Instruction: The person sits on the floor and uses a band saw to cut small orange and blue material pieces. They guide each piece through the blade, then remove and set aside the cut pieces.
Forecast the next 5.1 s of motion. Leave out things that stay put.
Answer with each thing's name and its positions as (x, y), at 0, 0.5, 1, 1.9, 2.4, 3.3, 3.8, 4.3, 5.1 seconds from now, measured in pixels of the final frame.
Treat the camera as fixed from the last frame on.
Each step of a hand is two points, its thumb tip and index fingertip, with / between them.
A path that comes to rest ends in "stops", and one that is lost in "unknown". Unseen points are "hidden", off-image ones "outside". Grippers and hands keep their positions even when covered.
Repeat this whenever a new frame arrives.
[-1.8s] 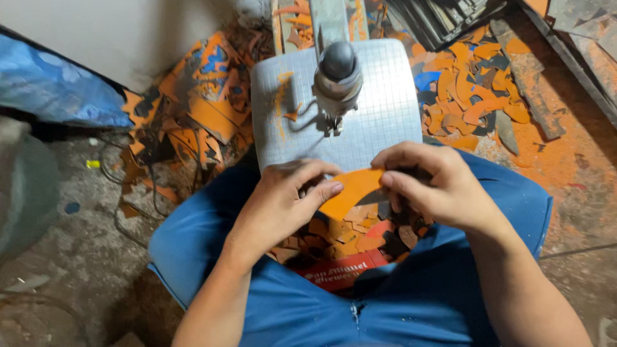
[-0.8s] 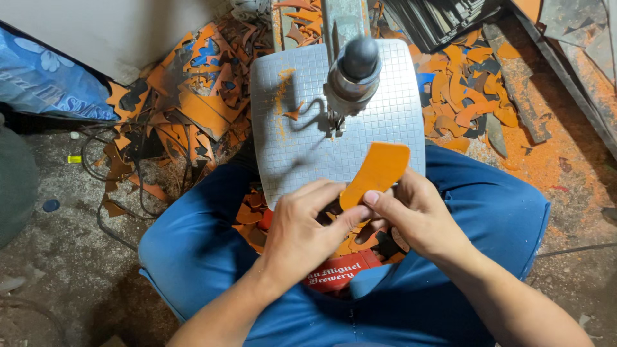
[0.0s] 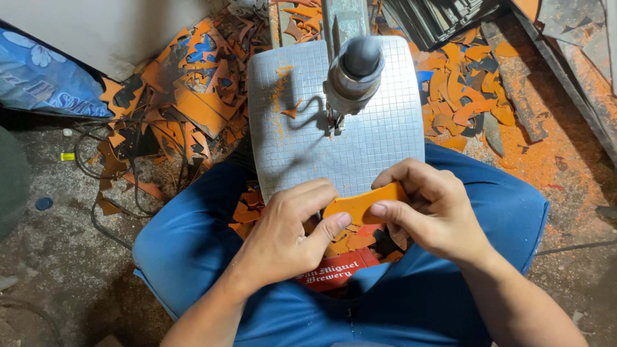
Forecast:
curved orange plastic piece: (365, 205) (367, 210) (368, 211) (410, 220) (367, 206) (339, 170) (334, 169) (341, 154) (338, 153)
left hand: (348, 219)/(321, 216) (357, 221)/(332, 218) (348, 215)/(328, 215) (417, 260)/(396, 263) (341, 205)/(336, 222) (325, 173)/(321, 184) (313, 197)/(298, 171) (320, 191)/(310, 170) (317, 183)/(310, 164)
right hand: (375, 207)/(379, 194) (376, 168)/(395, 195) (391, 204)/(390, 210) (508, 161)/(418, 114) (562, 132)/(472, 97) (369, 188)/(369, 152) (363, 181)/(359, 145) (363, 165)/(359, 125) (352, 168)/(357, 126)

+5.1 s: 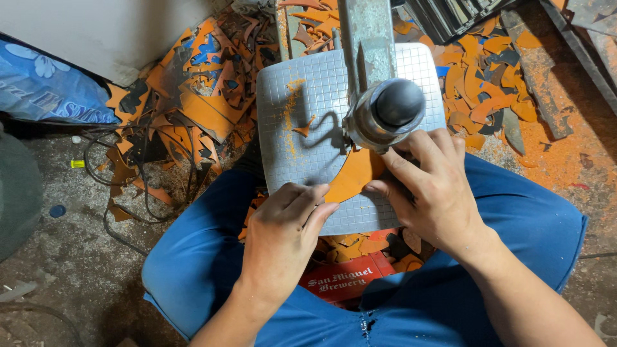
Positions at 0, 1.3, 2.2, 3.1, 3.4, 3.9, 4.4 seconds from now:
curved orange plastic piece: (355, 174) (353, 173) (356, 171) (358, 168) (360, 167) stops
left hand: (332, 207)/(325, 187) (333, 202)/(323, 184) (339, 201)/(327, 186) (347, 199)/(337, 183) (354, 199)/(343, 183) (360, 198)/(347, 181) (360, 194)/(351, 179)
right hand: (369, 190)/(375, 147) (370, 182)/(371, 151) (371, 178)/(377, 155) (377, 171)/(380, 149) (377, 189)/(377, 161) (376, 181)/(375, 161) (369, 183)/(376, 157)

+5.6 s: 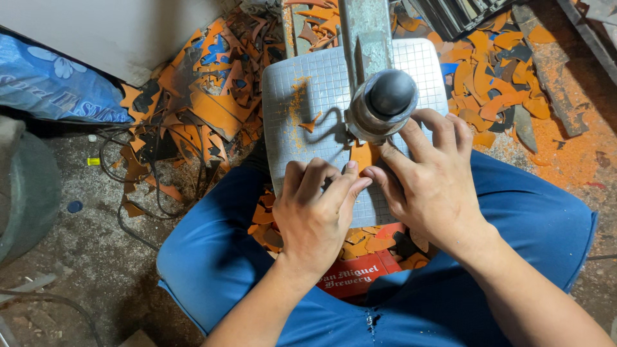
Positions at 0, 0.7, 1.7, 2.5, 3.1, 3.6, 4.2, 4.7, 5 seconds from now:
curved orange plastic piece: (363, 152) (364, 150) (360, 144) (358, 140) (359, 136) (358, 134) (360, 131) (360, 126) (359, 123)
left hand: (367, 181)/(355, 165) (367, 179)/(355, 161) (363, 181)/(360, 159) (317, 155)/(322, 134) (335, 123)/(342, 110) (329, 127)/(336, 115) (329, 124)/(328, 121) (334, 120)/(330, 113) (336, 112)/(330, 107)
right hand: (372, 172)/(377, 148) (371, 168)/(379, 145) (372, 183)/(368, 149) (361, 178)/(368, 146) (358, 173)/(365, 140) (356, 171)/(365, 139) (363, 169)/(368, 142) (367, 165)/(376, 149) (368, 163)/(379, 148)

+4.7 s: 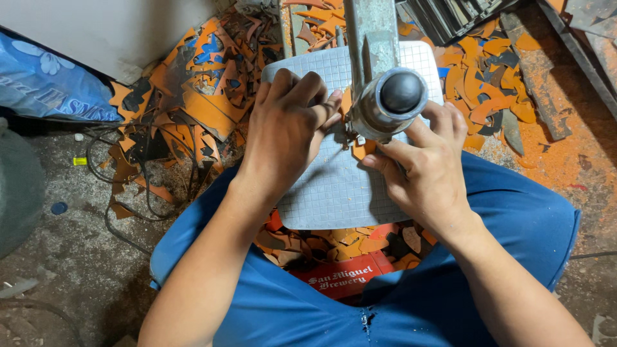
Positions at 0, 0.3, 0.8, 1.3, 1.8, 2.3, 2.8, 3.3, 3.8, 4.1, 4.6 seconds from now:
curved orange plastic piece: (360, 124) (359, 121) (360, 118) (355, 115) (352, 112) (350, 107) (346, 83) hidden hidden hidden hidden
left hand: (334, 118)/(331, 111) (336, 110)/(331, 105) (333, 109)/(326, 111) (334, 103)/(320, 115) (332, 105)/(321, 114) (327, 103)/(318, 113) (325, 103)/(325, 102) (326, 127)/(331, 106) (245, 107)/(245, 97) (264, 220)/(251, 194) (370, 233)/(364, 218)
right hand: (366, 163)/(375, 148) (368, 161)/(378, 147) (371, 156)/(377, 135) (375, 152)/(375, 131) (380, 147)/(375, 131) (385, 137)/(376, 129) (416, 116)/(404, 110) (507, 86)/(521, 54) (506, 96)/(512, 75) (518, 91)/(517, 79) (389, 252)/(393, 244)

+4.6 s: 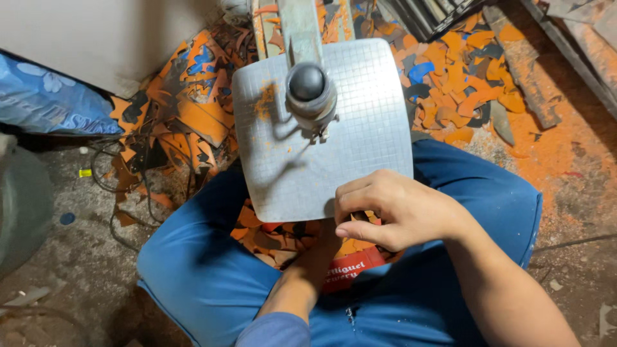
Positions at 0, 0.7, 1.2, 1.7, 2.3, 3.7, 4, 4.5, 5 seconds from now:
orange plastic piece with a hole: hidden (375, 225) (358, 177) (358, 217) (350, 170) (333, 160) stops
left hand: (359, 230)/(354, 216) (343, 227)/(350, 225) (344, 208)/(330, 179) (323, 205)/(329, 194) (336, 199)/(324, 177) (334, 188)/(306, 152) (334, 187)/(306, 150) (333, 186)/(308, 149) (333, 186)/(308, 142)
right hand: (342, 235)/(349, 229) (362, 187)/(349, 183) (373, 163)/(384, 155) (381, 245)/(361, 200) (376, 182)/(375, 166) (347, 190)/(341, 140) (347, 189)/(343, 139) (343, 187)/(345, 137) (343, 186)/(344, 137)

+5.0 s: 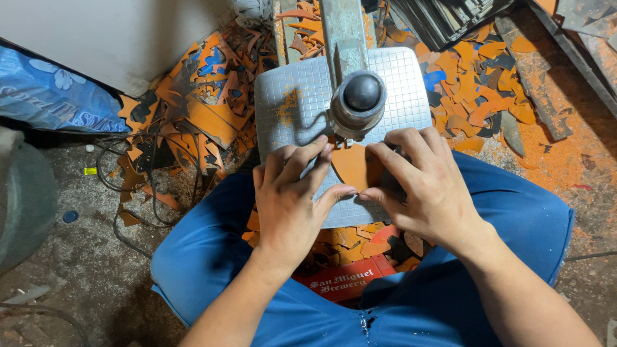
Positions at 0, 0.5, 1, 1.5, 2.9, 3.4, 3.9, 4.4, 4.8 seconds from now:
orange plastic piece with a hole: (354, 165) (354, 165) (354, 164) (352, 163) (346, 161) (346, 158) (346, 157) (343, 157) (340, 155)
left hand: (352, 195)/(330, 148) (351, 194)/(329, 150) (348, 193)/(330, 147) (344, 190)/(329, 144) (337, 182)/(328, 154) (350, 182)/(326, 148) (349, 179)/(327, 148) (352, 183)/(326, 142) (348, 177)/(329, 138)
right hand: (364, 195)/(370, 145) (360, 195)/(371, 144) (357, 194)/(373, 145) (352, 191)/(374, 144) (345, 187)/(366, 147) (377, 170)/(368, 148) (374, 166)/(370, 154) (372, 165)/(369, 154) (368, 166)/(366, 143)

